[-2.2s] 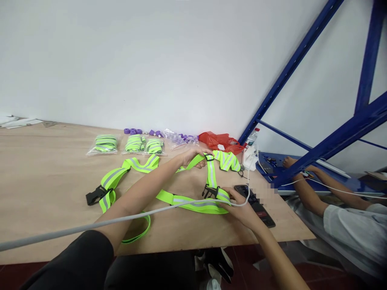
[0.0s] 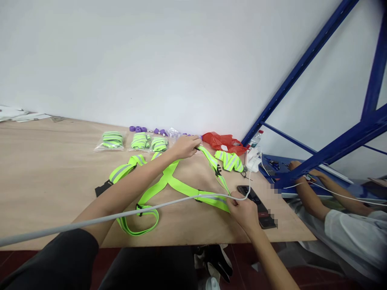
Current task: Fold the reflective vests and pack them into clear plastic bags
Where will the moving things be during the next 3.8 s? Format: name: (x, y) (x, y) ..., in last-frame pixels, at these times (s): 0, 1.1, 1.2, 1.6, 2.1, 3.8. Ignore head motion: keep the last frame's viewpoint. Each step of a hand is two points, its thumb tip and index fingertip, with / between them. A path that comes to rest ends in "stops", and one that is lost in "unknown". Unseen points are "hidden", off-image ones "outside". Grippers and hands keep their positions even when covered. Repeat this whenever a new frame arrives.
left hand: (194, 148)/(197, 149) (156, 151)/(157, 149) (141, 155)/(143, 154) (109, 192)/(109, 184) (105, 195)/(102, 189) (58, 158)/(46, 166)
right hand: (228, 198)/(236, 208) (208, 188)/(196, 181) (206, 189)/(193, 181) (206, 188)/(194, 180) (208, 184)/(203, 171) unknown

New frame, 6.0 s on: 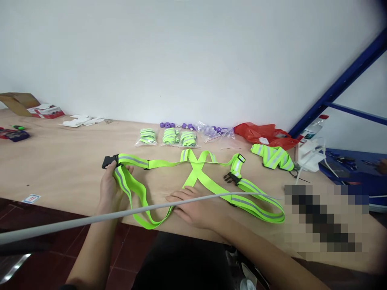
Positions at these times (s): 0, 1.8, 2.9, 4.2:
neon green reflective strap vest with black buckles: (197, 172) (200, 174) (194, 180) (203, 180)
left hand: (116, 162)/(121, 162) (188, 202)/(189, 199) (181, 211)/(191, 196) (179, 226)/(191, 229)
right hand: (175, 210)/(168, 202) (210, 216)/(204, 216) (180, 166)/(177, 165) (198, 139)/(200, 137)

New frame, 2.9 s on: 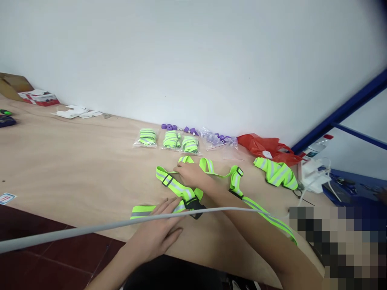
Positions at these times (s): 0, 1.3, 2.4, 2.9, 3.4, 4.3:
neon green reflective strap vest with black buckles: (195, 192) (204, 192) stops
left hand: (177, 227)/(191, 210) (175, 248)/(189, 252) (185, 240)/(197, 226) (182, 219)/(182, 207) (182, 234)/(189, 213) (184, 238)/(191, 210)
right hand: (180, 174)/(176, 172) (201, 146)/(203, 143) (266, 207)/(266, 202) (272, 223)/(278, 232) (266, 222)/(266, 213) (254, 214)/(254, 202)

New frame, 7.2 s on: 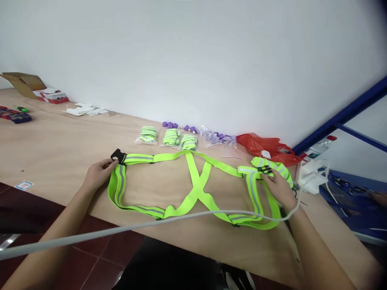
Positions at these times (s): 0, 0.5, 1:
left hand: (119, 161)/(117, 161) (154, 225)/(162, 222) (166, 244)/(171, 235)

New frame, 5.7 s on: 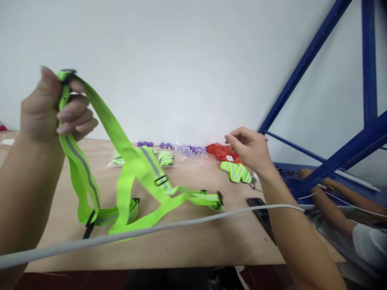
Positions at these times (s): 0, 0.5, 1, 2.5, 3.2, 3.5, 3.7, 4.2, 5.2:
neon green reflective strap vest with black buckles: (134, 165) (124, 182) (129, 180) (165, 150) (154, 146) (176, 160) (177, 166) (178, 165) (177, 150)
left hand: (59, 77)/(90, 87) (112, 109)/(126, 119) (121, 93)/(135, 106) (137, 114)/(152, 111) unknown
right hand: (223, 138)/(225, 144) (147, 207)/(146, 192) (139, 201)/(137, 192) (179, 160)/(181, 166) (187, 177)/(188, 177) (194, 158)/(180, 155) (195, 148)/(190, 148) (201, 145)/(200, 133) (247, 135)/(233, 124)

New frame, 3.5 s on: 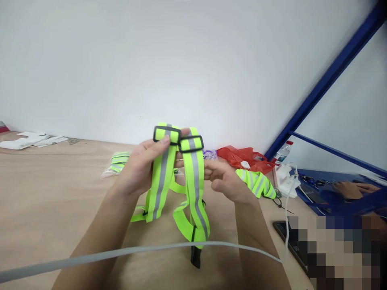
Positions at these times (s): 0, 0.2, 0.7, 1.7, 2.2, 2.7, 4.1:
neon green reflective strap vest with black buckles: (181, 185) (182, 197) (185, 193) (184, 195) (172, 252) (179, 215) (179, 234)
left hand: (180, 139)/(192, 140) (198, 157)/(208, 156) (185, 145)/(194, 151) unknown
right hand: (211, 185)/(188, 172) (212, 168)/(203, 163) (222, 162)/(217, 140) unknown

